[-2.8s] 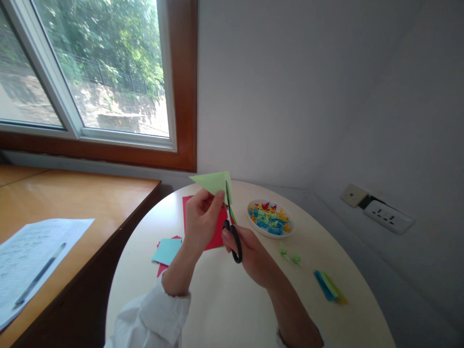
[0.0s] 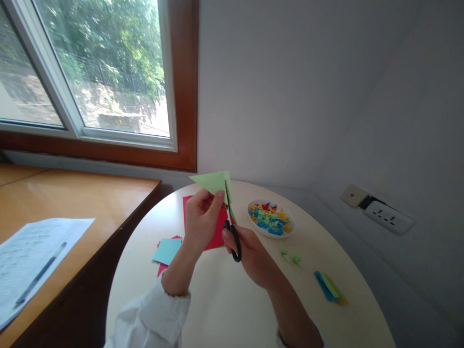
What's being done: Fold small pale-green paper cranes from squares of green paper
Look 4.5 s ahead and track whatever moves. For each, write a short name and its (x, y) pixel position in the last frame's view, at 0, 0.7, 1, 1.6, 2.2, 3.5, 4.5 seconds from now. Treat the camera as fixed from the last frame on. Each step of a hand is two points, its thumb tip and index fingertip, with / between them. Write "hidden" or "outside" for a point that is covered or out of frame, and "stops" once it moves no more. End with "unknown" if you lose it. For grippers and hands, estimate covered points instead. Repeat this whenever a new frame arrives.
left hand: (225, 191)/(223, 202) (224, 190)/(223, 202) (216, 188)/(216, 202) stops

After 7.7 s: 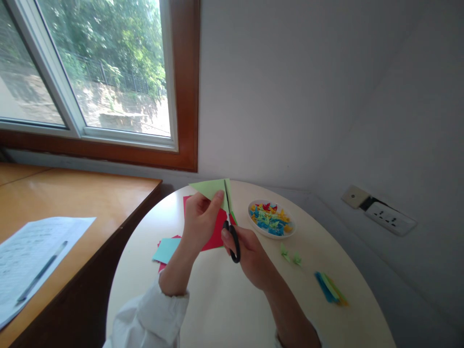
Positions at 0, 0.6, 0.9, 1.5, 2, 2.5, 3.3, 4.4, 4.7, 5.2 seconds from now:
pale-green folded paper square: (212, 188) (212, 188) (212, 189) (212, 189) (213, 188) (213, 188) (212, 187) (214, 250) (208, 260) (204, 261)
black-handled scissors: (230, 223) (230, 222) (230, 223) (230, 222) (230, 222) (230, 222) (237, 217) (265, 301) (267, 295) (246, 244)
thin pale-green paper offcut: hidden hidden hidden hidden hidden hidden (240, 195) (251, 287) stops
left hand: (224, 192)/(218, 207) (224, 192)/(220, 206) (224, 192)/(221, 206) (225, 192)/(222, 206) (225, 191)/(226, 200) (226, 192)/(226, 202) (225, 190)/(224, 201) (212, 248)/(217, 248) (209, 255)/(214, 256) (201, 252)/(209, 250)
right hand: (221, 228)/(231, 248) (220, 227)/(232, 248) (221, 227)/(233, 247) (220, 226)/(233, 247) (221, 226)/(232, 247) (221, 226)/(234, 247) (229, 222)/(236, 244) (260, 314)/(278, 341) (265, 313)/(273, 335) (248, 258)/(253, 263)

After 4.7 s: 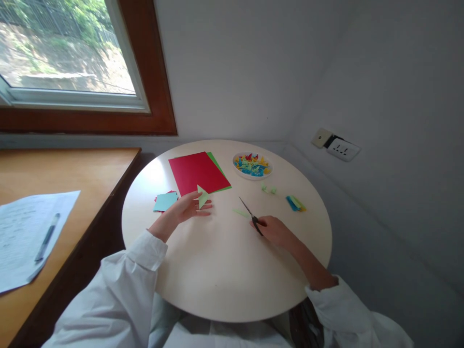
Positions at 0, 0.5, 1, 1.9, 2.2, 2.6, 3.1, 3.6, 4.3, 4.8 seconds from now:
pale-green folded paper square: (203, 197) (200, 199) (194, 198) (194, 198) (192, 199) (188, 199) (193, 202) stops
black-handled scissors: (252, 217) (234, 187) (215, 177) (222, 174) (225, 173) stops
thin pale-green paper offcut: (241, 213) (241, 213) (241, 213) (241, 213) (241, 213) (241, 213) (243, 207) (286, 189) (297, 199) (298, 199)
left hand: (204, 193)/(208, 194) (196, 192)/(203, 191) (186, 188)/(193, 189) (186, 187)/(194, 190) (186, 187)/(195, 191) (188, 189)/(196, 192) (192, 193)/(199, 192) stops
right hand: (251, 222)/(257, 233) (236, 193)/(241, 197) (216, 179)/(219, 179) unknown

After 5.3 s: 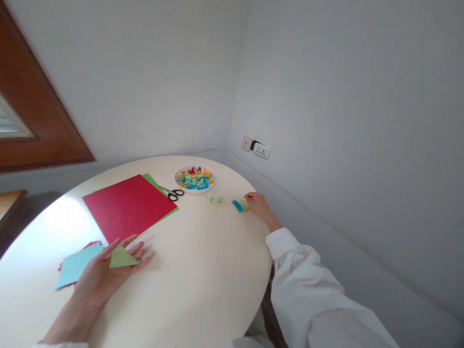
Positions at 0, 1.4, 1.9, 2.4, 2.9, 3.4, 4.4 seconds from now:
pale-green folded paper square: (122, 258) (157, 245) (156, 244) (163, 244) (166, 244) (166, 241) (169, 238)
left hand: (126, 243)/(134, 234) (157, 232)/(169, 231) (155, 231)/(168, 231) (160, 239)/(167, 227) (166, 246)/(165, 226) (160, 242)/(164, 234) (167, 249)/(167, 236)

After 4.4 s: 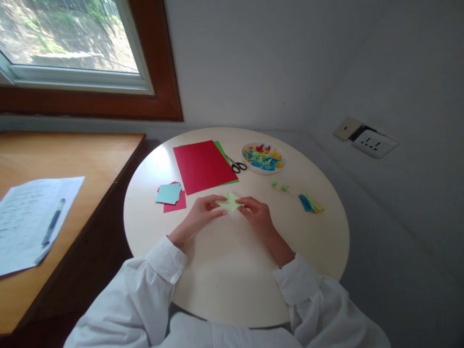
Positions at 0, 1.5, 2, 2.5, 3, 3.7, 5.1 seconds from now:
pale-green folded paper square: (231, 203) (239, 187) (239, 189) (237, 194) (236, 194) (237, 193) (235, 189)
left hand: (228, 211)/(228, 201) (236, 188)/(232, 194) (237, 187)/(229, 186) (236, 188)/(237, 193) (236, 188)/(235, 194) (235, 187)/(235, 193) (229, 184)/(231, 187)
right hand: (238, 207)/(234, 203) (245, 189)/(246, 193) (244, 193)/(247, 197) (240, 196)/(243, 200) (241, 196)/(243, 200) (240, 195)/(244, 196) (244, 190)/(250, 184)

